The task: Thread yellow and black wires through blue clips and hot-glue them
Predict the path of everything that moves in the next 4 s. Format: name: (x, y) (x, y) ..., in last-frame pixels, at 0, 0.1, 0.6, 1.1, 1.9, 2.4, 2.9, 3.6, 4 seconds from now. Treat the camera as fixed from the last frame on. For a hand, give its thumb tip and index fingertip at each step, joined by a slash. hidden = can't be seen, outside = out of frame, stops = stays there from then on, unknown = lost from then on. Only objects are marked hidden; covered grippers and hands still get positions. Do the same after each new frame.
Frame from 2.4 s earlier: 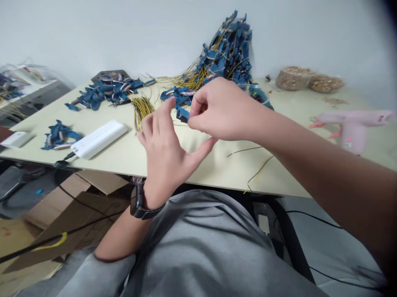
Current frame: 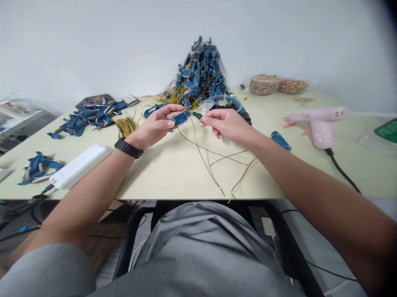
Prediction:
blue clip with yellow and black wires: (179, 118) (185, 121) (189, 128) (191, 130) (194, 132) (194, 128) (194, 127) (193, 129) (187, 124)
left hand: (178, 127)/(183, 110) (182, 131)/(186, 113) (189, 140)/(189, 120) (190, 145)/(189, 124) (191, 150)/(194, 119) (191, 147)/(195, 117) (193, 147)/(194, 119) (195, 146)/(192, 122) (185, 138)/(188, 115)
right hand: (200, 120)/(202, 126) (197, 122)/(200, 127) (194, 128)/(198, 129) (195, 130)/(197, 133) (194, 130)/(198, 133) (193, 126)/(198, 132) (193, 127)/(200, 131) (198, 128)/(206, 132) (199, 125)/(209, 128)

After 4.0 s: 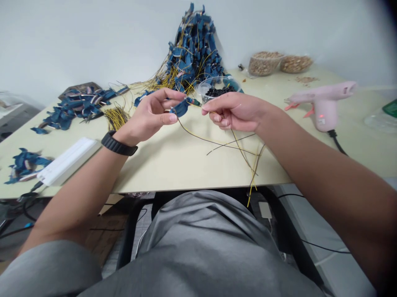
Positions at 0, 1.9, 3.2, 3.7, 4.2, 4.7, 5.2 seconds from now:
blue clip with yellow and black wires: (180, 109) (160, 100) (83, 43) (151, 93) (173, 113) (178, 121) (179, 121)
pink hot glue gun: (324, 100) (324, 100) (324, 100) (323, 94) (278, 59) (231, 96) (226, 102)
left hand: (179, 124)/(181, 99) (156, 101)/(159, 87) (50, 25)/(100, 28) (121, 74)/(162, 89) (154, 100)/(179, 109) (163, 112)/(184, 117) (167, 115)/(186, 116)
right hand: (194, 110)/(204, 113) (210, 129)/(209, 133) (348, 129)/(349, 124) (303, 118)/(306, 116) (242, 94)/(239, 99) (214, 120)/(217, 120) (217, 123)/(222, 123)

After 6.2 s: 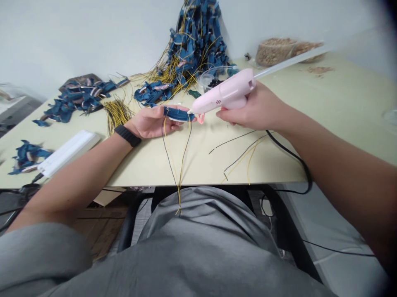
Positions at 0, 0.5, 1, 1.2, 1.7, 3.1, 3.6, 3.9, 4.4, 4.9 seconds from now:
left hand: (167, 107)/(185, 109) (169, 107)/(187, 110) (167, 108)/(186, 112) (167, 110)/(187, 111) (168, 111)/(189, 114) (170, 114)/(188, 116) (167, 115)/(189, 115) stops
right hand: (220, 117)/(227, 115) (221, 118)/(230, 113) (223, 118)/(235, 112) (225, 117)/(235, 111) (222, 119)/(229, 115) stops

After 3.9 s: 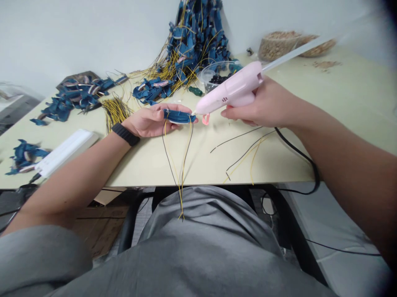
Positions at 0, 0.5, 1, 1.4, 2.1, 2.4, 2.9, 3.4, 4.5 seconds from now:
left hand: (168, 112)/(189, 113) (165, 112)/(189, 113) (165, 111)/(186, 113) (166, 111)/(188, 114) (166, 114)/(189, 115) (167, 118)/(188, 115) (165, 123)/(190, 118) (161, 121)/(188, 118) (169, 125)/(191, 120)
right hand: (224, 117)/(234, 111) (220, 121)/(233, 111) (221, 120)/(232, 111) (220, 122)/(237, 112) (222, 121)/(241, 112) (218, 123)/(239, 111) (223, 121)/(240, 110) (227, 123)/(242, 110) (229, 121)/(241, 111)

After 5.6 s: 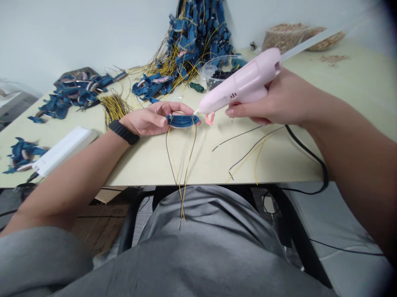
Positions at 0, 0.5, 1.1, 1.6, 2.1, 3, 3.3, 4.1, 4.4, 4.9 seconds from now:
pink hot glue gun: (246, 82) (243, 86) (243, 87) (243, 88) (242, 88) (243, 88) (242, 87) (243, 86) (239, 89) (241, 89)
left hand: (159, 119)/(188, 115) (154, 117)/(188, 116) (151, 114)/(189, 116) (163, 116)/(192, 118) (162, 121)/(190, 117) (158, 118)/(192, 117) (157, 118)/(191, 118) (162, 120)/(193, 117) (164, 122)/(192, 118) (167, 118)/(194, 119)
right hand: (221, 124)/(245, 113) (221, 124)/(242, 114) (222, 124)/(244, 110) (232, 118)/(244, 110) (229, 117)/(242, 110) (226, 119)/(241, 108) (226, 120)/(240, 109) (222, 123)/(242, 112) (223, 124)/(239, 112) (226, 122)/(239, 114)

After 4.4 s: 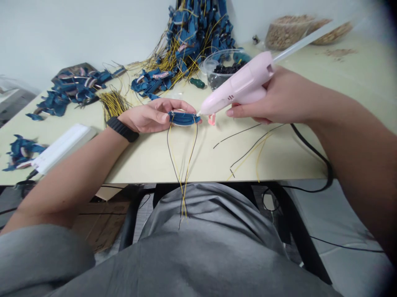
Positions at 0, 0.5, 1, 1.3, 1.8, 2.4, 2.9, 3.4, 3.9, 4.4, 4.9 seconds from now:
pink hot glue gun: (241, 84) (243, 84) (242, 82) (235, 88) (238, 86) (243, 81) (241, 82) (249, 71) outside (363, 66) (363, 69)
left hand: (164, 118)/(193, 115) (167, 115)/(194, 116) (174, 115)/(194, 116) (180, 117)/(199, 118) (181, 116)/(198, 117) (180, 116)/(195, 115) (181, 116)/(197, 114) (180, 117)/(198, 114) (174, 117)/(196, 112) stops
right hand: (224, 120)/(241, 108) (228, 118)/(241, 110) (223, 119)/(240, 109) (221, 117)/(229, 112) (219, 122)/(234, 112) (224, 118)/(240, 113) (222, 118)/(240, 111) (224, 113)/(239, 108) (351, 70)/(350, 68) (327, 95)/(339, 98) (363, 104)/(371, 108)

